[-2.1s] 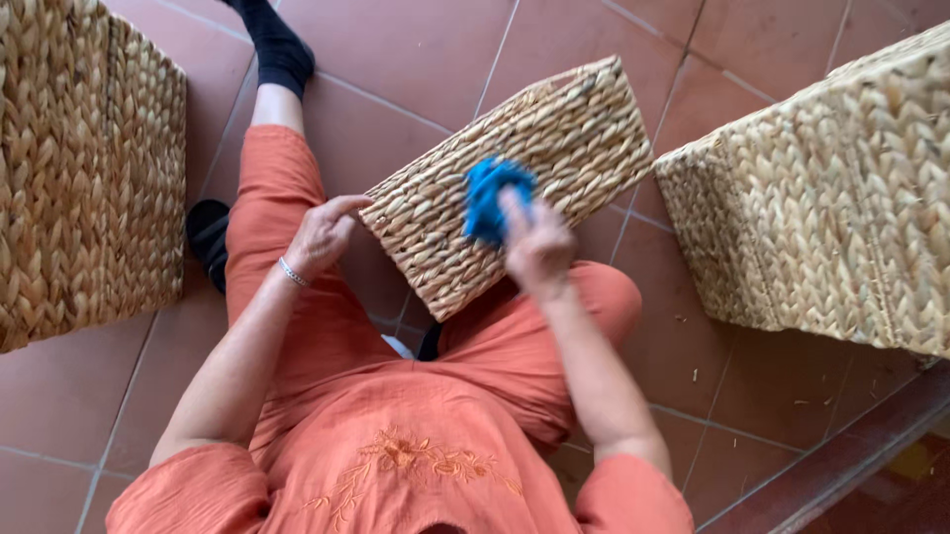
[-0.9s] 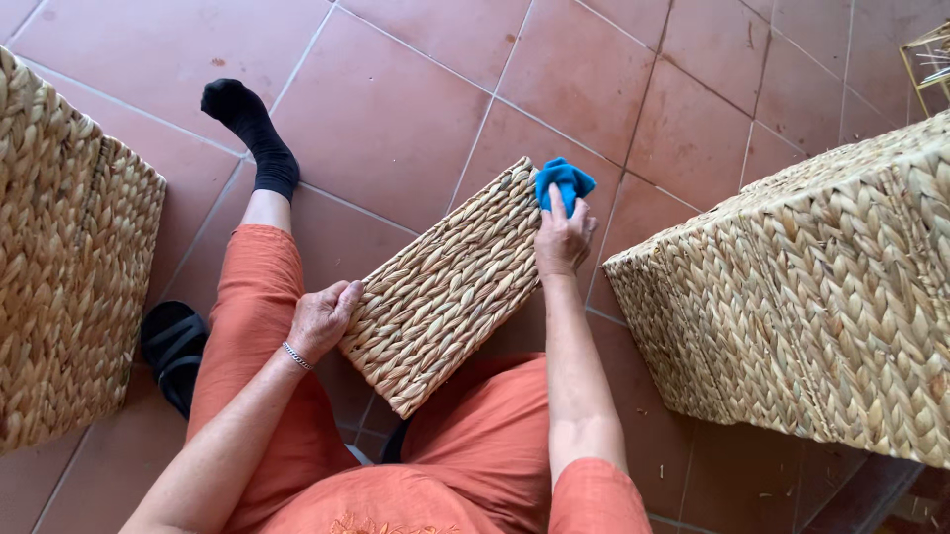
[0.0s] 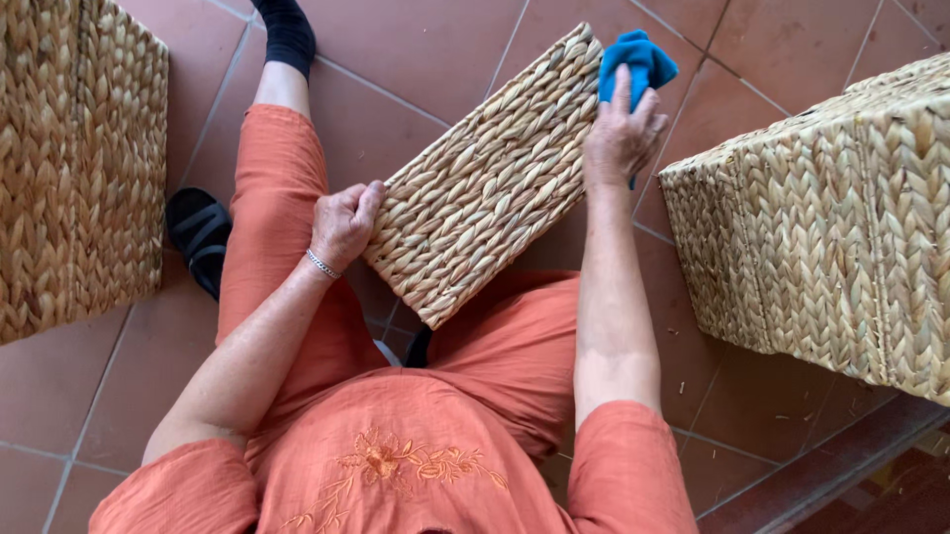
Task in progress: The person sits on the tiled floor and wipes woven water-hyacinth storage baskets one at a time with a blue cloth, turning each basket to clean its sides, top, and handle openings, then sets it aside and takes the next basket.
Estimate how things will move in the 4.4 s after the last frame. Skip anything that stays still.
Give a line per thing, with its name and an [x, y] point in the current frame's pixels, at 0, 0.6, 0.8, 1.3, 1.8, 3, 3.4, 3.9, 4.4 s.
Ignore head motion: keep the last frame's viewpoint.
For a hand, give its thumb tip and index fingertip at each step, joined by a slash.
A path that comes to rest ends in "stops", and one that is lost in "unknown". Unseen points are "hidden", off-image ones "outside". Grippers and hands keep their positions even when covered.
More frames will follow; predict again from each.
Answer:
small woven water-hyacinth basket: [487, 175] [505, 180] [497, 182] [503, 184] [488, 185] [507, 162] [510, 175] stops
blue cloth: [634, 70] [512, 183] [615, 103] [450, 272] [621, 109] [401, 252] [591, 144] [456, 284] [641, 91]
left hand: [378, 184]/[375, 202] [379, 184]/[375, 206] [378, 181]/[375, 202] [374, 183]/[368, 205] [376, 179]/[371, 201] [367, 174]/[389, 203] [392, 194]/[398, 212] stops
right hand: [598, 100]/[615, 56] [513, 220]/[497, 199] [593, 139]/[592, 110] [467, 298]/[444, 279] [593, 137]/[600, 102] [416, 291]/[380, 263] [578, 183]/[572, 147] [469, 314]/[445, 285] [615, 117]/[623, 80]

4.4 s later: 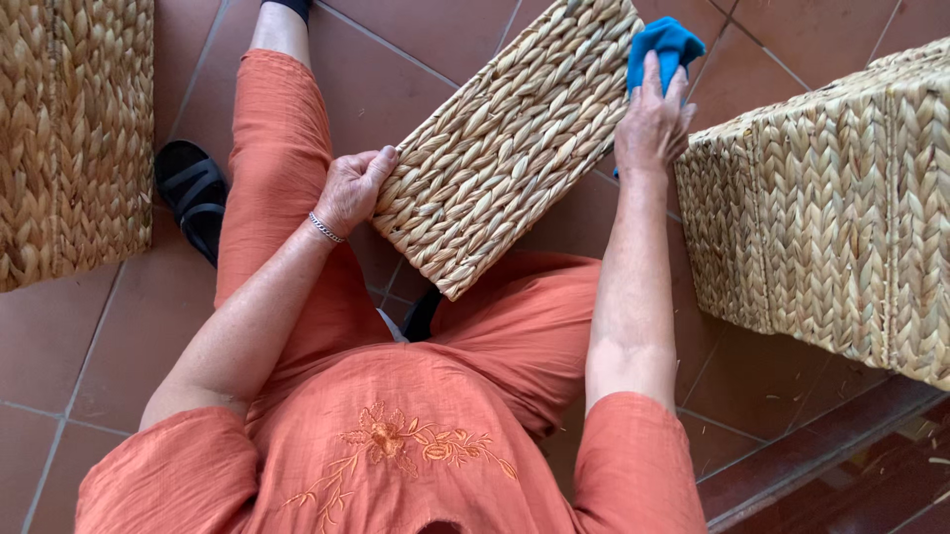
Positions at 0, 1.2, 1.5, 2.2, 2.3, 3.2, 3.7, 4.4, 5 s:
small woven water-hyacinth basket: [512, 141] [508, 120] [516, 123] [506, 137] [507, 131] [510, 131] [498, 145] [497, 150] [509, 132]
blue cloth: [663, 53] [499, 93] [434, 182] [470, 150] [404, 231] [410, 207] [628, 89] [595, 68] [413, 211]
left hand: [390, 152]/[401, 168] [392, 128]/[401, 143] [397, 135]/[407, 147] [393, 135]/[399, 154] [395, 135]/[400, 154] [399, 132]/[403, 152] [402, 134]/[402, 153] [400, 139]/[399, 160] [394, 138]/[404, 154]
right hand: [634, 81]/[646, 40] [487, 139]/[476, 98] [455, 219]/[422, 191] [477, 194]/[454, 157] [430, 267]/[391, 240] [428, 248]/[392, 217] [591, 120]/[604, 77] [579, 103]/[574, 55] [436, 244]/[399, 219]

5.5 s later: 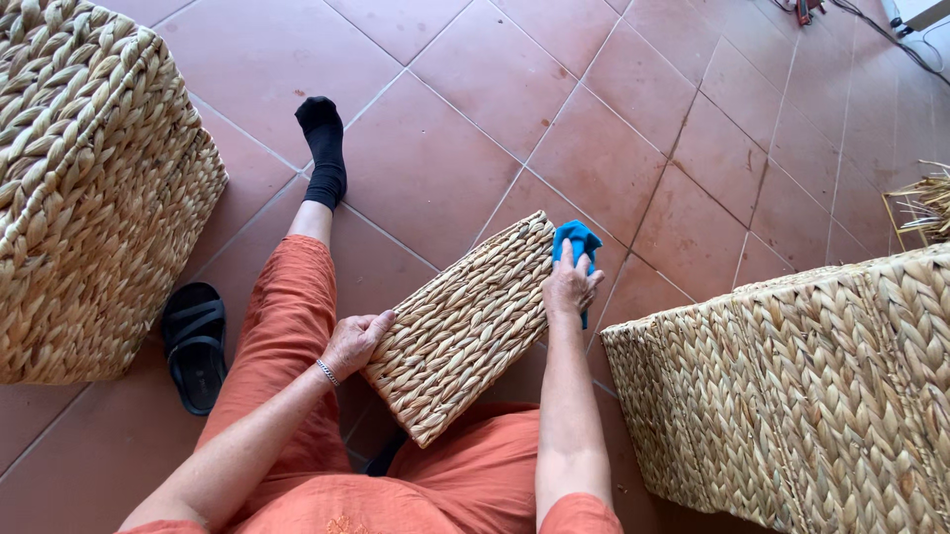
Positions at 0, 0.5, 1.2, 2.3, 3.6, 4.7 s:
small woven water-hyacinth basket: [468, 326] [481, 313] [471, 324] [473, 322] [482, 313] [477, 323]
blue cloth: [576, 246] [407, 358] [557, 253] [509, 294] [415, 363] [499, 318]
right hand: [553, 257]/[562, 227] [418, 390]/[395, 361] [535, 262]/[544, 233] [497, 317]/[494, 284] [429, 391]/[406, 364] [503, 344]/[487, 314]

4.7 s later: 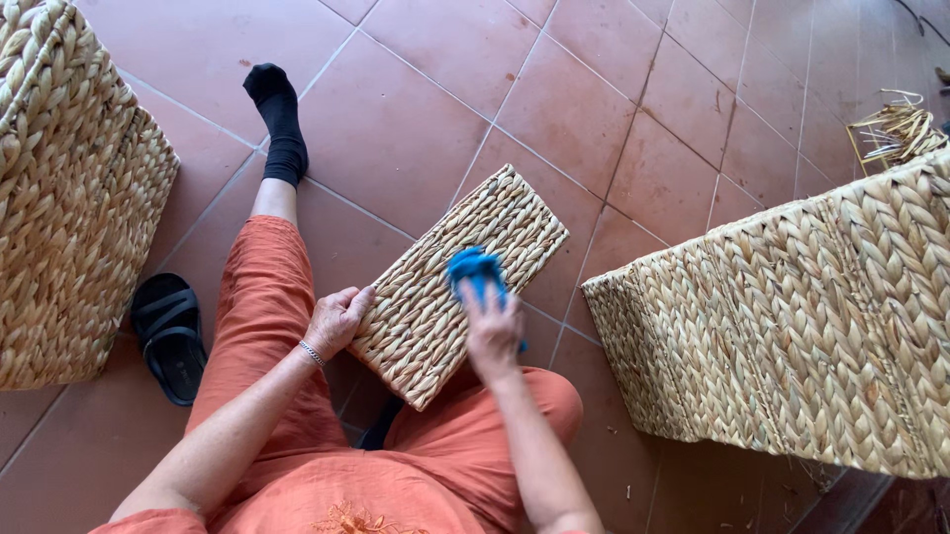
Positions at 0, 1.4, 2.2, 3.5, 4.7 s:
blue cloth: [477, 276] [518, 253] [544, 268] [492, 377] [459, 252]
left hand: [373, 286]/[372, 297] [369, 285]/[368, 299] [374, 291]/[373, 290] [360, 263]/[378, 256] [386, 256]/[392, 278]
right hand: [483, 302]/[463, 273] [500, 274]/[504, 243] [543, 252]/[562, 236] [513, 351]/[525, 327] [457, 296]/[444, 256]

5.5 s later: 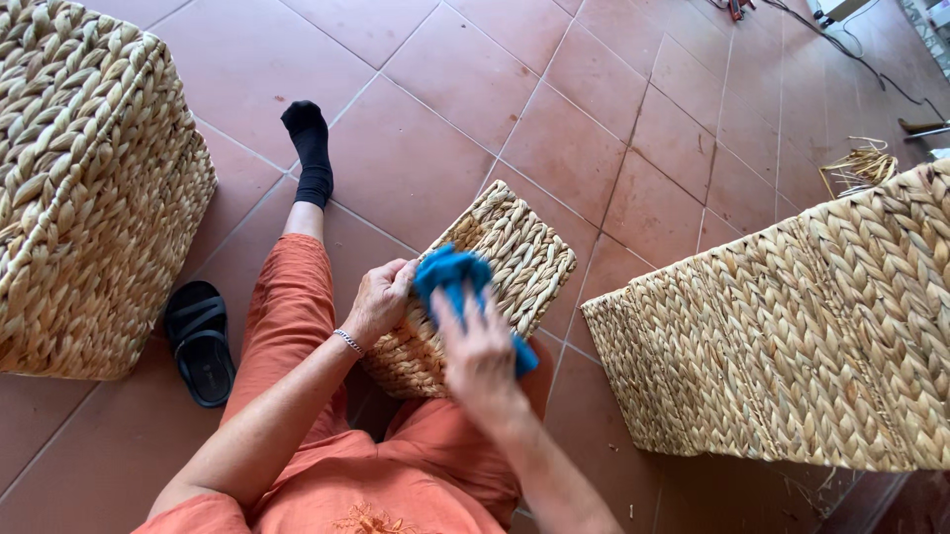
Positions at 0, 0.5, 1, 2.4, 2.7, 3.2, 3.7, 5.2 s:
blue cloth: [454, 285] [537, 197] [467, 314] [527, 252] [485, 311] [533, 251] [502, 266] [480, 286]
left hand: [414, 264]/[420, 273] [414, 273]/[419, 283] [429, 271]/[430, 295] [424, 264]/[429, 283] [427, 272]/[428, 289] [414, 276]/[414, 294] [420, 279]/[417, 291] [428, 267]/[427, 282]
right hand: [455, 320]/[448, 284] [513, 222]/[527, 191] [462, 354]/[458, 319] [506, 278]/[512, 245] [478, 348]/[475, 313] [511, 280]/[519, 247] [481, 305]/[488, 266] [473, 317]/[470, 278]

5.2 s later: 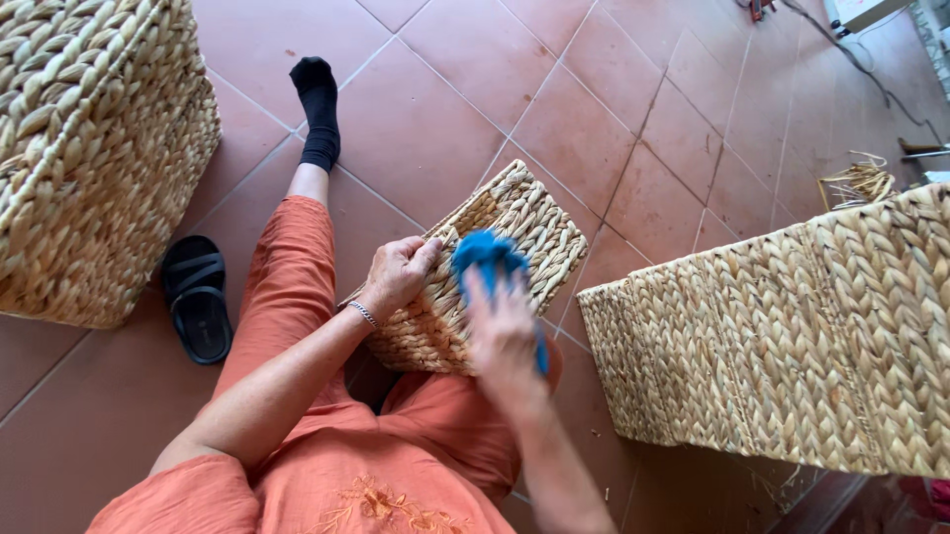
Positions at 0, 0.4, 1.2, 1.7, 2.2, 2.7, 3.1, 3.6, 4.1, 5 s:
blue cloth: [490, 267] [519, 209] [500, 250] [523, 228] [524, 212] [484, 274] [497, 201] [495, 273] [563, 192] [563, 187]
right hand: [480, 297]/[480, 257] [498, 240]/[507, 204] [485, 285]/[490, 247] [500, 261]/[511, 224] [506, 240]/[514, 206] [473, 306]/[470, 266] [481, 232]/[484, 196] [484, 305]/[484, 268] [540, 212]/[555, 183] [543, 202]/[556, 173]

